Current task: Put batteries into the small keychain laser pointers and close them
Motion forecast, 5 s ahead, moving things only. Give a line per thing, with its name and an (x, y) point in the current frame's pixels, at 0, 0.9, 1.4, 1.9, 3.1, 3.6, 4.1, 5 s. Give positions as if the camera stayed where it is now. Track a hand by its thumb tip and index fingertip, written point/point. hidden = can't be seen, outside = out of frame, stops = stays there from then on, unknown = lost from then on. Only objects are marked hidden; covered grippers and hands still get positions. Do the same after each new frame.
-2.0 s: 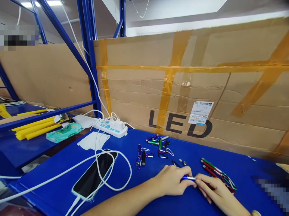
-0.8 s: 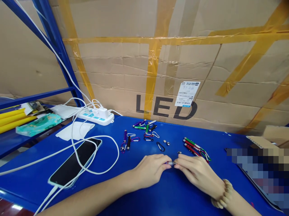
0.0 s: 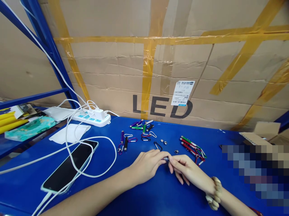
laser pointer end cap: (169, 158) (170, 160) (169, 166) (167, 158) hidden hidden hidden (172, 159)
left hand: (164, 161)/(169, 158) (163, 160)/(169, 160) (165, 166)/(167, 167) (164, 160)/(168, 157) unknown
right hand: (166, 158)/(171, 173) (174, 163)/(171, 161) (170, 167)/(171, 170) (172, 159)/(169, 159) (159, 150)/(159, 152) (117, 151)/(112, 150) (138, 144)/(139, 145) (172, 156)/(169, 158)

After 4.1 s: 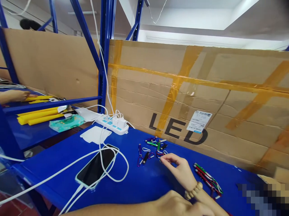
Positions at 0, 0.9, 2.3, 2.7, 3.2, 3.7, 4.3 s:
blue keychain laser pointer: hidden (184, 181) (186, 194) (187, 193) (182, 183) (186, 187) (185, 184)
laser pointer end cap: hidden (197, 182) (198, 196) (196, 192) (194, 185) (199, 189) (200, 186)
right hand: (162, 159)/(160, 160) (194, 179)/(188, 181) (191, 193)/(193, 200) (190, 191)/(193, 201) (191, 187)/(190, 183) (200, 189)/(195, 190) (199, 189)/(195, 185)

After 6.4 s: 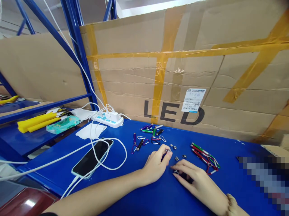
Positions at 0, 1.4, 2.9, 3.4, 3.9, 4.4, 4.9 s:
blue keychain laser pointer: (164, 154) (169, 159) (172, 163) (175, 164) (175, 169) (174, 165) (170, 158)
laser pointer end cap: (176, 172) (178, 158) (181, 162) (182, 164) (182, 171) outside outside
left hand: (171, 151)/(171, 155) (175, 160)/(174, 163) (178, 165)/(178, 166) (179, 165)/(180, 173) (179, 170)/(180, 176) (178, 166)/(176, 169) (175, 159)/(173, 164)
right hand: (175, 174)/(169, 170) (183, 158)/(178, 155) (181, 163)/(180, 162) (182, 167)/(181, 167) (180, 170)/(183, 173) (178, 167)/(180, 176) outside/(194, 214)

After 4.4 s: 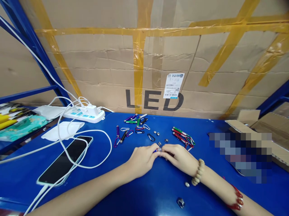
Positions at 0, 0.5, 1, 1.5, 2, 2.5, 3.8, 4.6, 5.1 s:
blue keychain laser pointer: (156, 151) (152, 145) (153, 146) (152, 146) (157, 149) (155, 150) (155, 153) (154, 154) (153, 151)
laser pointer end cap: (181, 203) (181, 203) (179, 170) (178, 163) (176, 157) (175, 152) (171, 151) (172, 148) (172, 145)
silver button battery: (187, 184) (187, 184) (187, 184) (191, 190) hidden hidden hidden hidden hidden
left hand: (159, 151)/(158, 154) (156, 145)/(155, 151) (156, 146)/(154, 151) (156, 146)/(154, 151) (161, 151)/(160, 154) (162, 152)/(162, 154) (163, 154)/(162, 156) (163, 157)/(160, 160) (160, 150)/(159, 154)
right hand: (159, 152)/(162, 160) (186, 210)/(172, 191) (180, 180)/(176, 179) (197, 199)/(182, 196) (170, 148)/(168, 147) (173, 144)/(170, 143) (171, 153)/(167, 151) (164, 152)/(161, 152) (170, 139)/(171, 139)

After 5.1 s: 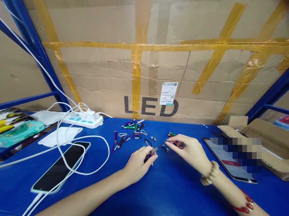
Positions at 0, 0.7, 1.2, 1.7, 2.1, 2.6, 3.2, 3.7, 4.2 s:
laser pointer end cap: (168, 150) (165, 146) (165, 147) (167, 148) (166, 147) (162, 148) (161, 149) (160, 150) (165, 143)
right hand: (166, 144)/(166, 144) (166, 148)/(167, 141) (165, 147)/(164, 147) (165, 148)/(166, 149) (167, 148)/(165, 149) (162, 147)/(162, 147) (160, 153)/(159, 152) (160, 150)/(159, 150) (164, 143)/(162, 144)

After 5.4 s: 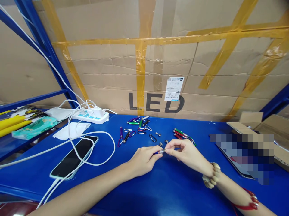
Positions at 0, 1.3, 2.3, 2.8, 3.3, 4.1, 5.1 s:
left hand: (161, 154)/(162, 157) (162, 160)/(165, 160) (159, 151)/(164, 148) (159, 152)/(164, 151) stops
right hand: (164, 150)/(164, 152) (163, 159)/(170, 168) (167, 151)/(165, 148) (165, 152)/(165, 150) (165, 152)/(165, 150) (164, 153)/(165, 150) (163, 152)/(165, 151)

